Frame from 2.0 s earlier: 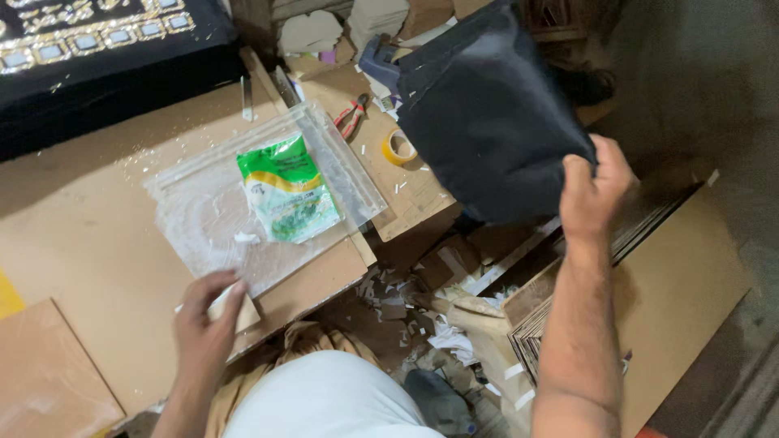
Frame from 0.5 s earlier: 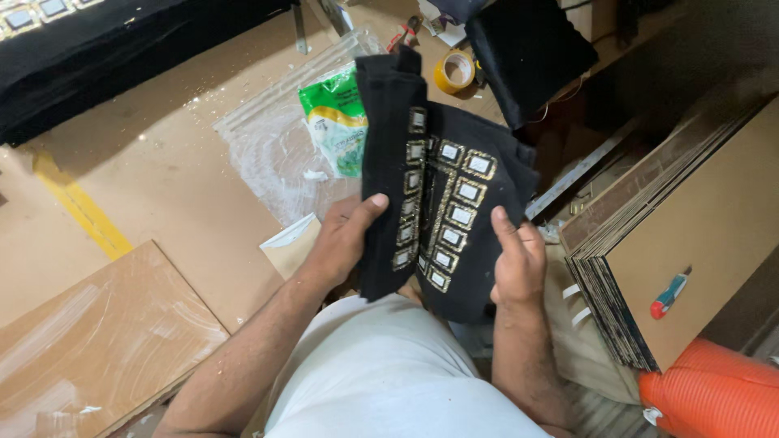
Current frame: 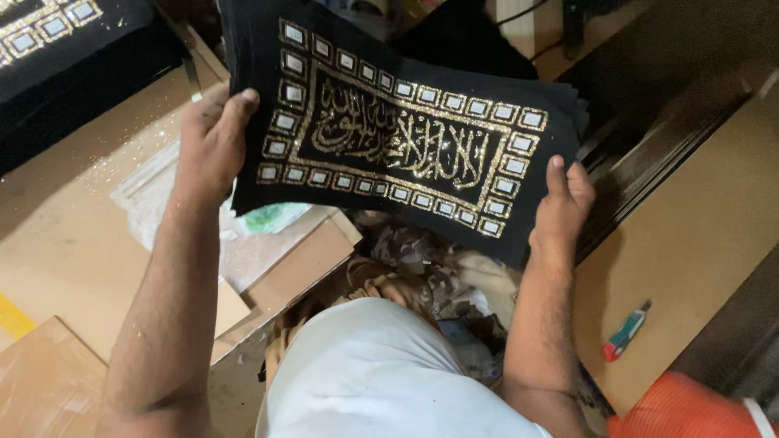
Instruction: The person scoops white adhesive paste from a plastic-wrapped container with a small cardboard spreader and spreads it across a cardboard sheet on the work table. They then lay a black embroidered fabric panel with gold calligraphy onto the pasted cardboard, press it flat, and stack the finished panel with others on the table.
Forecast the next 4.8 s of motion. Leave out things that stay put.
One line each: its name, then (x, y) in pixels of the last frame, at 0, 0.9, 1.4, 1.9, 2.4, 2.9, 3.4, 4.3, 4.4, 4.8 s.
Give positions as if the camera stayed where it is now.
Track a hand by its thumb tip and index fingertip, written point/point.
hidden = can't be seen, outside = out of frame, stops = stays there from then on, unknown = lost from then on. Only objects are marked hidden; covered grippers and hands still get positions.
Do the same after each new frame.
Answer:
bundle of black embroidered fabric panels: (396, 134) (414, 72) (335, 64) stops
black fabric panel with gold calligraphy: hidden hidden hidden (278, 153) (247, 327) outside outside outside outside outside
left hand: (250, 97)/(265, 98) (235, 273)/(228, 262) (161, 339)/(159, 323) (54, 411)/(66, 395) (99, 401)/(88, 377) outside outside outside outside outside
right hand: (555, 158)/(543, 158) (536, 81)/(543, 81) unknown

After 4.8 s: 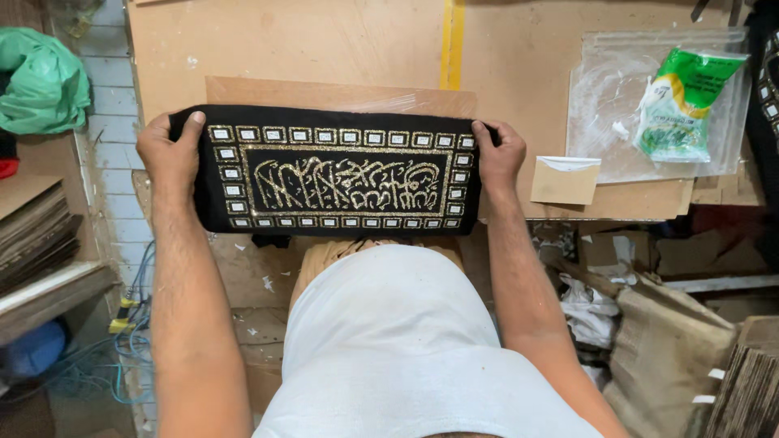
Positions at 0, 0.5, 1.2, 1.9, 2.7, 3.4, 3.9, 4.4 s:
black fabric panel with gold calligraphy: (341, 176) (342, 166) (343, 156) (351, 143) (365, 141) (348, 151) (321, 132) (351, 124)
rectangular brown cardboard sheet: (341, 97) (341, 97) (341, 97) (341, 97) (341, 97) (195, 205) (170, 198) hidden
left hand: (199, 115)/(193, 110) (203, 82)/(201, 81) (188, 87)/(178, 84) (183, 69)/(178, 63) (215, 60)/(213, 64) (210, 137)/(204, 126) (166, 106)/(164, 91) (175, 75)/(186, 55)
right hand: (476, 118)/(479, 119) (478, 98)/(484, 98) (497, 95)/(502, 93) (514, 82)/(519, 82) (516, 82)/(520, 85) (498, 149)/(499, 152) (501, 120)/(483, 115) (509, 109)/(492, 103)

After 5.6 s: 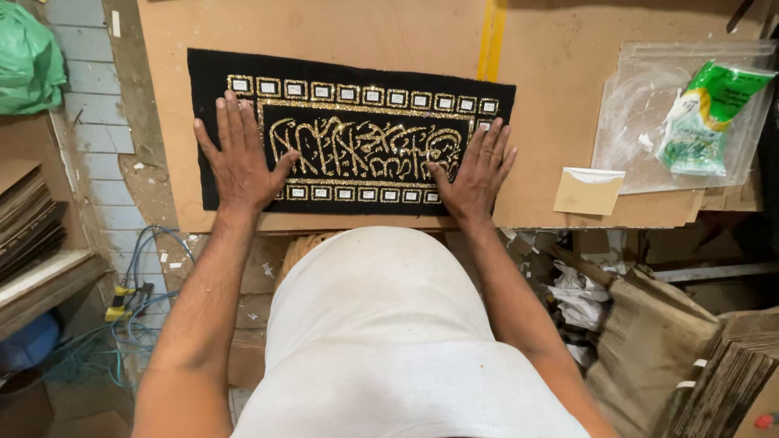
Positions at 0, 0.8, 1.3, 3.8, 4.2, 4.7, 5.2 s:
black fabric panel with gold calligraphy: (355, 140) (356, 142) (354, 171) outside outside stops
rectangular brown cardboard sheet: hidden outside outside outside outside outside (355, 95)
left hand: (303, 152)/(249, 102) (298, 138)/(258, 82) (311, 204)/(267, 157) unknown
right hand: (425, 162)/(477, 121) (443, 124)/(498, 75) (416, 207)/(448, 161) outside (607, 120)/(611, 109) (584, 226)/(618, 237) (619, 203)/(625, 198)

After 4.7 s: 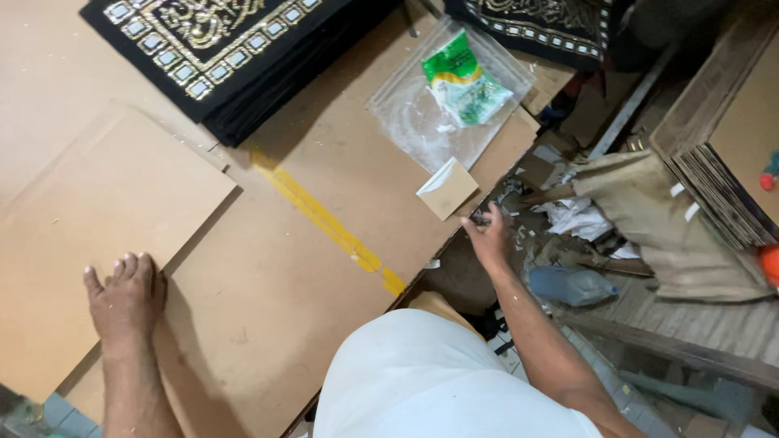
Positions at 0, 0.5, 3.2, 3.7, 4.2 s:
rectangular brown cardboard sheet: (91, 237) (236, 297) (353, 262) stops
small cardboard spreader: (447, 189) (454, 175) (466, 114) (466, 141) (450, 136)
green and white adhesive pouch: (464, 80) (464, 80) hidden hidden (477, 98)
left hand: (158, 267)/(140, 254) (294, 318)/(285, 296) unknown
right hand: (460, 216)/(491, 197) (459, 183)/(464, 172) (490, 115)/(475, 104) (479, 150)/(471, 138) (469, 138)/(463, 130)

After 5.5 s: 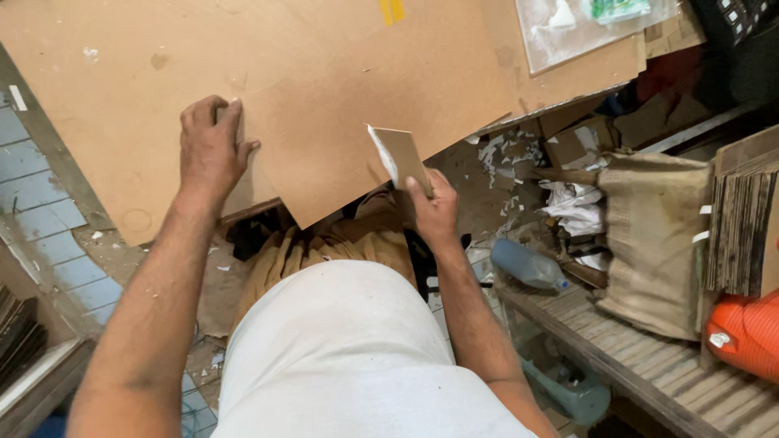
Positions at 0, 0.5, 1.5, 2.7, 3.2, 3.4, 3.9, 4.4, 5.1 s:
rectangular brown cardboard sheet: (377, 109) (367, 113) (318, 134) (329, 111) (320, 90) (322, 84) (342, 118) (353, 109) (358, 126)
small cardboard spreader: (399, 158) (338, 210) (425, 203) (307, 238) (305, 240) (413, 203) (480, 134) (466, 99) (409, 151)
left hand: (255, 146)/(238, 104) (261, 147)/(231, 98) (292, 230)/(283, 239) (282, 178)/(268, 123) (276, 164)/(268, 123) (286, 175)/(291, 142) (240, 163)/(221, 131) (241, 181)/(210, 128) (242, 190)/(206, 102)
right hand: (411, 180)/(410, 168) (363, 227)/(350, 213) (431, 222)/(426, 211) (333, 244)/(332, 240) (336, 252)/(331, 247) (423, 219)/(416, 210) (494, 149)/(484, 138) (483, 126)/(484, 115) (411, 171)/(410, 165)

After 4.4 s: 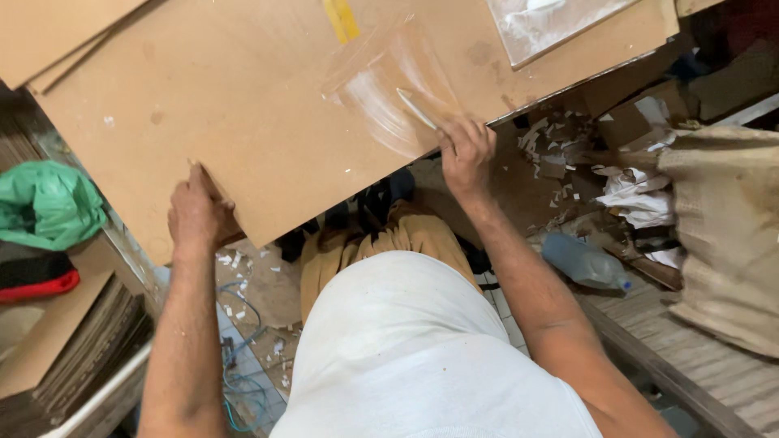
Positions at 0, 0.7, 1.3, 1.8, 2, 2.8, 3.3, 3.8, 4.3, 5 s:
rectangular brown cardboard sheet: (335, 128) (327, 148) (305, 146) (305, 152) (309, 150) (291, 154) (275, 149) (297, 148) (284, 130) (292, 123)
small cardboard spreader: (421, 112) (361, 172) (245, 231) (269, 164) (240, 206) (301, 227) (376, 213) (293, 271) (265, 248) (406, 217)
left hand: (229, 207)/(197, 165) (232, 214)/(195, 143) (235, 215)/(195, 138) (232, 211)/(197, 139) (214, 180)/(199, 136) (207, 179)/(185, 135) (262, 222)/(255, 228) (263, 207)/(243, 162) (250, 197)/(242, 160) (273, 213)/(284, 188)
right hand: (444, 137)/(443, 126) (364, 191)/(364, 184) (263, 244)/(254, 235) (276, 179)/(292, 188) (259, 220)/(257, 216) (308, 240)/(306, 232) (377, 232)/(382, 220) (315, 279)/(295, 268) (288, 261)/(284, 262) (408, 229)/(407, 222)

